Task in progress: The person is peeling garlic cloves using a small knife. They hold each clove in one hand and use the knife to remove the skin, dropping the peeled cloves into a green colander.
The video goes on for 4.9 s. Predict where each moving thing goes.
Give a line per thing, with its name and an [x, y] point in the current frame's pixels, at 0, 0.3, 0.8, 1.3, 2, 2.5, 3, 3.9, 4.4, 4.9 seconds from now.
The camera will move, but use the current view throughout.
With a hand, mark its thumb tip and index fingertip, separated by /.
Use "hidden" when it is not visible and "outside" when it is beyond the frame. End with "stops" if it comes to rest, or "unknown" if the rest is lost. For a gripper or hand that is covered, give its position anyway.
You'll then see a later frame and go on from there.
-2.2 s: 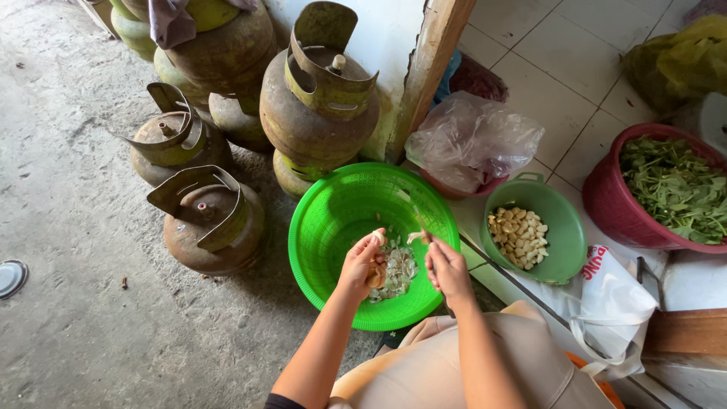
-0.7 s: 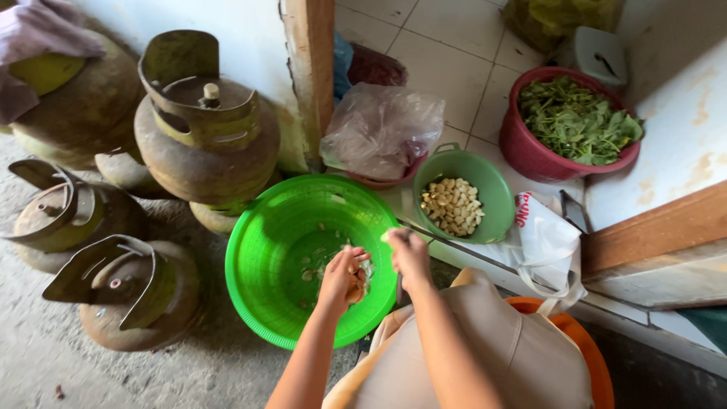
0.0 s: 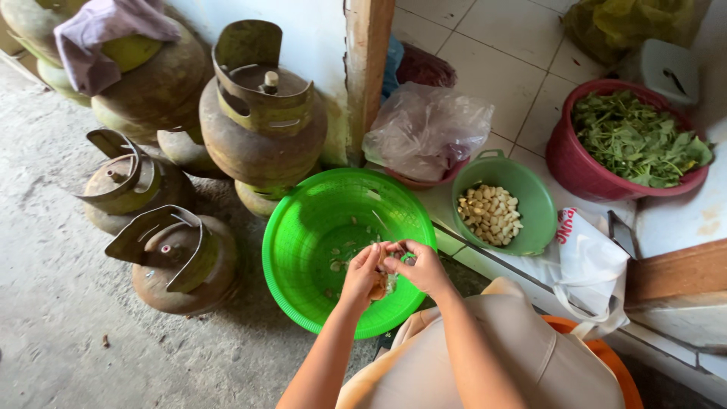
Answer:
small knife: [407, 257] [406, 254] [420, 243] [420, 243] [389, 263] [379, 251] [387, 255] [381, 257] [387, 262] [381, 261]
handful of unpeeled garlic cloves: [377, 287] [382, 289] [374, 288] [378, 293] [365, 292] [366, 292] [365, 294] [364, 292] stops
left hand: [376, 247]/[388, 246] [386, 251]/[392, 243] [372, 252]/[375, 250] [387, 255]/[388, 254] [374, 252]/[375, 252] [374, 252]/[374, 257] [380, 256]/[380, 260] [378, 257]/[378, 256] [374, 263]/[369, 258] [373, 261]/[371, 257]
right hand: [388, 260]/[389, 253] [394, 257]/[393, 251] [398, 254]/[397, 244] [396, 255]/[397, 246] [390, 263]/[378, 249] [387, 263]/[380, 254] [389, 261]/[390, 265] [390, 261]/[390, 267] [387, 261]/[382, 256] [384, 267]/[375, 259]

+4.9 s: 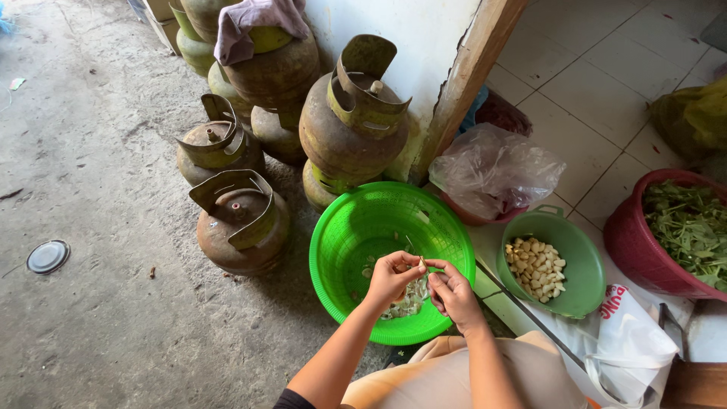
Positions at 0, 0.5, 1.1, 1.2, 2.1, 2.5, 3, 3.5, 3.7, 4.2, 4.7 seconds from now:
small knife: [429, 270] [428, 266] [433, 268] [433, 268] [433, 266] [446, 259] [457, 265] [443, 269] [447, 270] [472, 266] [496, 272]
garlic clove: [421, 266] [424, 263] [424, 262] [422, 262] [422, 263] [415, 255] [417, 260] [417, 262] [418, 262] [451, 265] [585, 252]
handful of unpeeled garlic cloves: [400, 297] [402, 297] [404, 297] [403, 298] [401, 297] [401, 295] [401, 299] [400, 301] [401, 302] [424, 301] [428, 301]
left hand: [421, 269]/[420, 265] [424, 266]/[425, 260] [423, 268]/[422, 260] [423, 266]/[423, 258] [422, 264]/[423, 263] [414, 256]/[419, 251] [413, 261]/[418, 258] [412, 263]/[417, 261] [414, 263]/[419, 262] [439, 266]/[443, 272] [438, 278]/[440, 265]
right hand: [431, 277]/[424, 267] [434, 274]/[426, 265] [437, 273]/[429, 264] [438, 272]/[429, 264] [439, 271]/[429, 263] [448, 265]/[437, 267] [435, 279]/[443, 273] [440, 279]/[445, 271] [440, 277]/[443, 270] [455, 266]/[458, 270] [483, 261]/[491, 254]

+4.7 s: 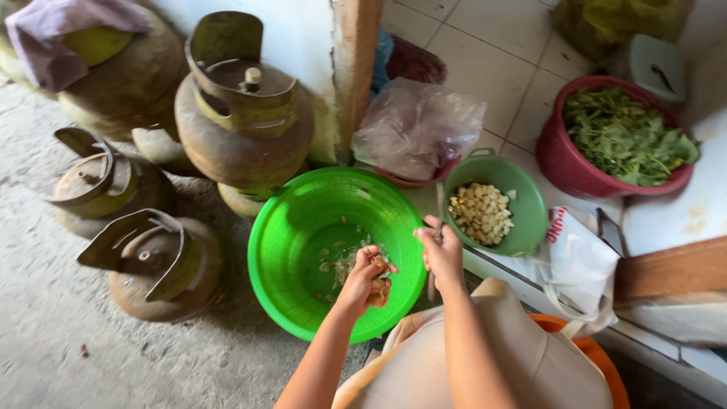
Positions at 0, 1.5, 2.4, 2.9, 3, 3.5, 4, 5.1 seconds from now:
small knife: [436, 239] [385, 255] [377, 254] [359, 261] [359, 261] [365, 258] [370, 263] [390, 246]
garlic clove: hidden [368, 261] [359, 261] [354, 261] [354, 260] [361, 260] [364, 264] [353, 260]
handful of unpeeled garlic cloves: [378, 291] [358, 300] [352, 302] [352, 300] [352, 299] [355, 301] [349, 300] [343, 307]
left hand: [382, 264]/[380, 249] [365, 261]/[358, 265] [357, 261]/[359, 258] [353, 260]/[355, 261] [353, 260]/[356, 262] [360, 260]/[361, 264] [357, 266]/[364, 263] [351, 264]/[359, 255]
right hand: [421, 233]/[427, 221] [374, 262]/[375, 261] [380, 259]/[368, 247] [367, 275]/[359, 253] [367, 273]/[360, 254] [370, 267]/[365, 257] [376, 268]/[374, 271] [388, 253]/[382, 243]

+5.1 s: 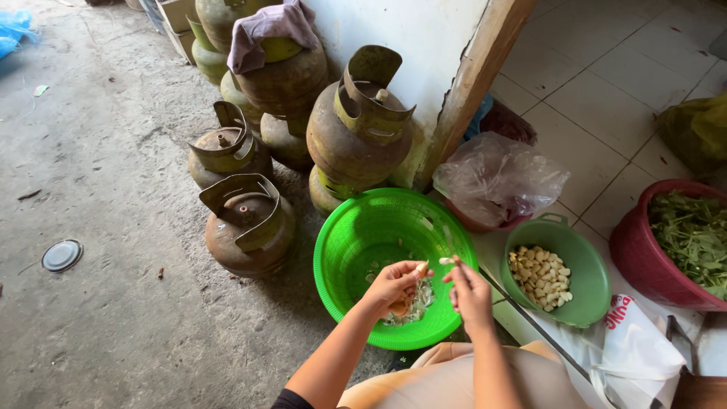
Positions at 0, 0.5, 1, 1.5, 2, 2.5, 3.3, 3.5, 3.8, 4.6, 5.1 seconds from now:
small knife: [459, 266] [430, 269] [433, 266] [435, 271] [444, 265] [460, 274] [507, 294] [472, 276] [432, 288] [424, 271] [424, 269]
garlic clove: [421, 267] [424, 266] [427, 266] [423, 265] [411, 256] [421, 270] hidden hidden hidden hidden hidden
garlic clove: hidden hidden hidden hidden hidden hidden hidden hidden [416, 288] [417, 265] [417, 272]
handful of unpeeled garlic cloves: [399, 304] [410, 306] [415, 305] [408, 302] [401, 298] [401, 307] [415, 313] [410, 306] [405, 292] [411, 292] [410, 294]
left hand: [419, 269]/[427, 265] [425, 268]/[429, 262] [428, 271]/[428, 263] [415, 260]/[422, 258] [408, 259]/[415, 256] [413, 263]/[425, 275] [431, 286]/[432, 273] [418, 270]/[420, 269] [398, 257]/[403, 254] [414, 265]/[414, 266] [416, 267]/[414, 271]
right hand: [456, 271]/[451, 262] [433, 279]/[428, 262] [435, 276]/[428, 263] [440, 275]/[429, 261] [449, 270]/[438, 263] [440, 276]/[442, 273] [507, 271]/[520, 265] [458, 274]/[461, 266] [412, 295]/[423, 282] [427, 279]/[427, 260] [427, 278]/[429, 263]

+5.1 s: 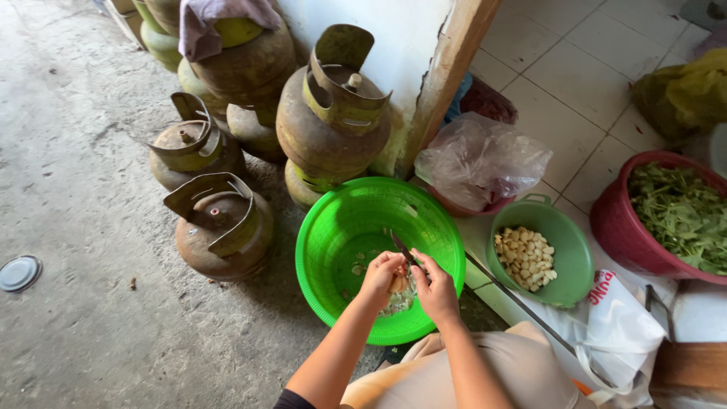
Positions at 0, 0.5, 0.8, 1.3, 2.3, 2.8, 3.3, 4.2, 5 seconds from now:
small knife: [410, 259] [417, 256] [421, 256] [416, 264] [417, 258] [421, 259] [423, 253] [423, 257] [450, 267]
garlic clove: [403, 261] [413, 257] [416, 258] [411, 259] [409, 256] [410, 254] [405, 254] [406, 258] [426, 265]
left hand: [401, 256]/[400, 260] [410, 256]/[407, 262] [413, 257]/[409, 262] [409, 250]/[414, 252] [411, 262]/[410, 252] [404, 256]/[407, 246] [408, 256]/[407, 249] [410, 260]/[409, 253] [420, 264]/[424, 270]
right hand: [414, 269]/[414, 252] [419, 264]/[418, 258] [422, 261]/[422, 265] [420, 264]/[418, 271] [419, 266]/[413, 252] [425, 264]/[415, 252] [428, 262]/[419, 251] [427, 264]/[417, 254] [433, 263]/[430, 268]

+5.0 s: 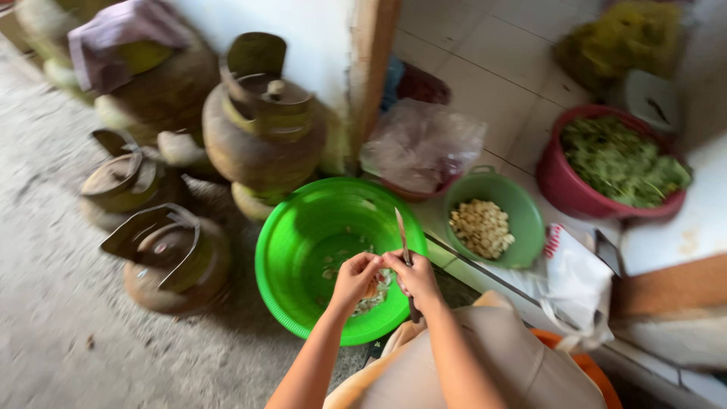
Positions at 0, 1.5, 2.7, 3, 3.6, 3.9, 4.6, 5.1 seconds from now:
small knife: [407, 257] [383, 258] [376, 251] [366, 258] [369, 253] [375, 253] [375, 263] [397, 243]
garlic clove: hidden hidden [359, 248] [358, 250] [366, 253] [369, 256] [369, 259] [360, 258]
left hand: [378, 260]/[383, 265] [365, 255]/[368, 247] [353, 251]/[356, 246] [353, 253]/[359, 251] [361, 254]/[363, 257] [365, 257]/[372, 257] [366, 257]/[368, 258] [360, 260]/[365, 249]
right hand: [389, 256]/[388, 261] [376, 267]/[374, 272] [382, 259]/[371, 245] [371, 267]/[365, 246] [374, 264]/[369, 251] [380, 260]/[376, 259] [381, 265]/[376, 269] [400, 246]/[392, 240]

